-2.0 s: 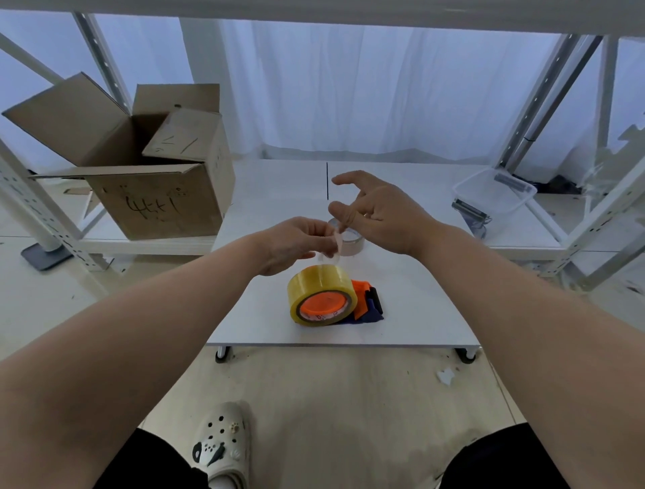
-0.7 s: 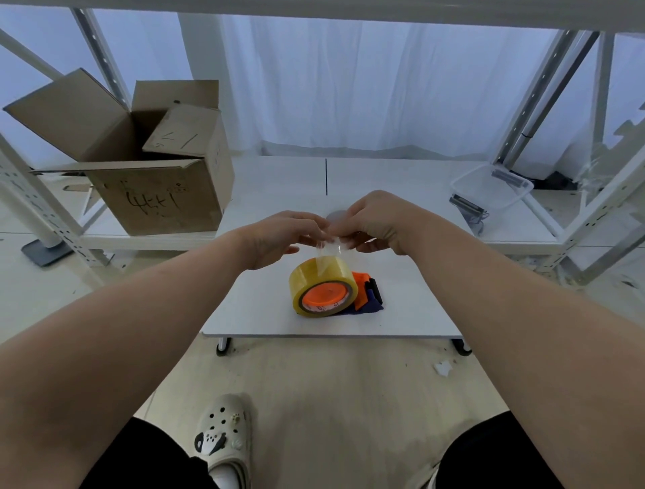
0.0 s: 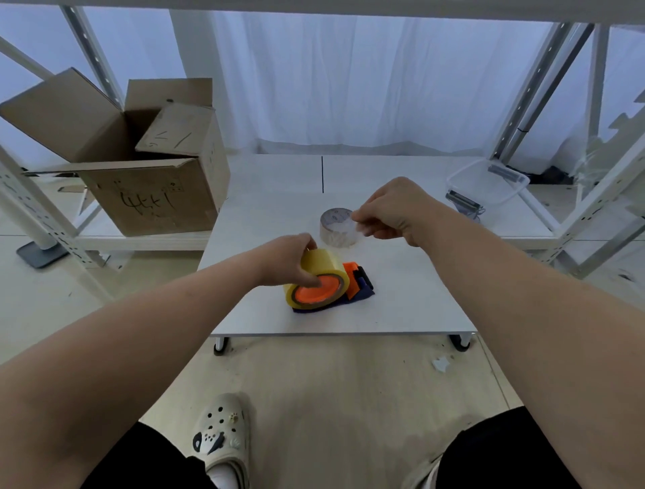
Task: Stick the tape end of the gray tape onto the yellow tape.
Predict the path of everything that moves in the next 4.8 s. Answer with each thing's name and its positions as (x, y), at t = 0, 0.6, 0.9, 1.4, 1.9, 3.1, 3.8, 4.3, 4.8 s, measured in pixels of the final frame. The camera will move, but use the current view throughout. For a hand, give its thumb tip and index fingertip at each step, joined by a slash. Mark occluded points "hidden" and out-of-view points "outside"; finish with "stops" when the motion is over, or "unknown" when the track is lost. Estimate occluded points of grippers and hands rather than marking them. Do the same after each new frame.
orange and blue tape dispenser with yellow tape roll: (326, 281) (324, 282) (326, 281) (331, 290) (326, 259) (308, 258) (318, 258) (317, 256) (324, 259)
left hand: (325, 284)/(316, 250) (310, 288)/(319, 248) (344, 274)/(329, 250) (348, 265)/(336, 274) (314, 289)/(321, 246) (313, 243)/(319, 223) (329, 291)/(315, 238) (326, 263)/(318, 225) (328, 272)/(328, 229)
right hand: (358, 221)/(362, 224) (386, 226)/(388, 229) (389, 251)/(392, 254) (395, 227)/(398, 231) (361, 234)/(367, 232) (338, 227)/(343, 228) (351, 212)/(351, 216) (373, 229)/(373, 233) (377, 220)/(379, 225)

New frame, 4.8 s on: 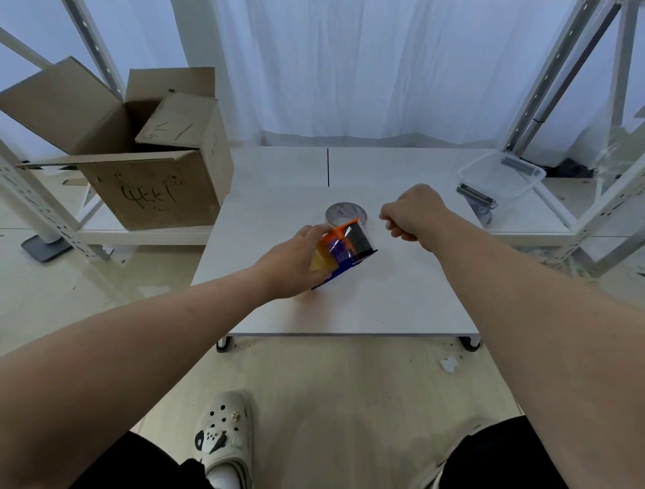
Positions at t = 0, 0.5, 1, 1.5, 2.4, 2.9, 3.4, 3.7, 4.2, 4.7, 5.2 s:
orange and blue tape dispenser with yellow tape roll: (329, 257) (321, 269) (311, 266) (319, 267) (322, 264) (326, 269) (324, 274) (319, 279) (333, 272) (346, 273) (341, 267)
left hand: (333, 270)/(333, 225) (324, 280)/(332, 238) (313, 274)/(321, 237) (322, 273)/(325, 236) (349, 259)/(329, 225) (351, 258)/(329, 229) (348, 259)/(323, 235) (345, 265)/(323, 238) (354, 262)/(336, 220) (369, 268)/(354, 220) (355, 263)/(342, 220)
right hand: (386, 216)/(388, 220) (362, 197)/(365, 202) (372, 215)/(377, 220) (373, 204)/(366, 209) (366, 195)/(370, 202) (366, 184)/(365, 193) (375, 166)/(371, 175) (382, 163)/(383, 170) (387, 161)/(387, 163) (367, 152)/(368, 157) (403, 199)/(407, 202)

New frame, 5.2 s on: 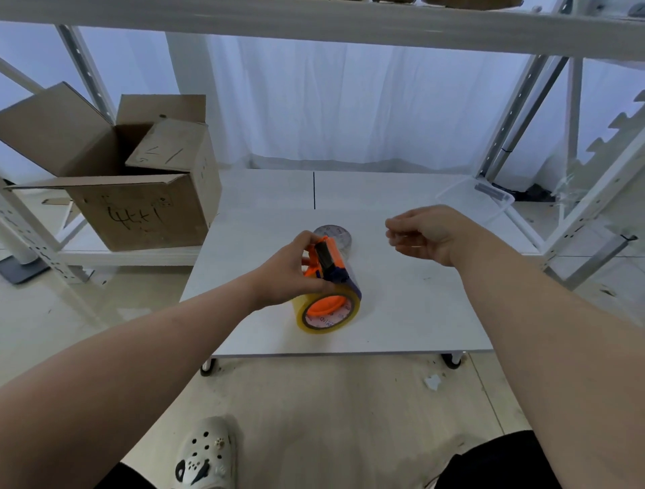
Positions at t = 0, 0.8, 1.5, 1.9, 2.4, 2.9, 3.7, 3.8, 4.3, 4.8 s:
orange and blue tape dispenser with yellow tape roll: (328, 288) (300, 292) (300, 291) (299, 290) (301, 288) (322, 285) (394, 243) (394, 243) (385, 242) (386, 243)
left hand: (341, 285)/(328, 243) (278, 288)/(291, 252) (278, 283)/(290, 252) (279, 280)/(289, 248) (288, 272)/(293, 221) (311, 289)/(299, 284) (382, 236)/(375, 255) (387, 234)/(368, 254) (373, 240)/(372, 235) (372, 239)/(371, 234)
right hand: (384, 225)/(388, 227) (307, 258)/(318, 261) (312, 253)/(318, 257) (290, 270)/(291, 255) (294, 265)/(303, 251) (332, 258)/(342, 261) (400, 252)/(409, 228) (403, 248)/(409, 230) (394, 240)/(399, 229) (395, 243)/(402, 235)

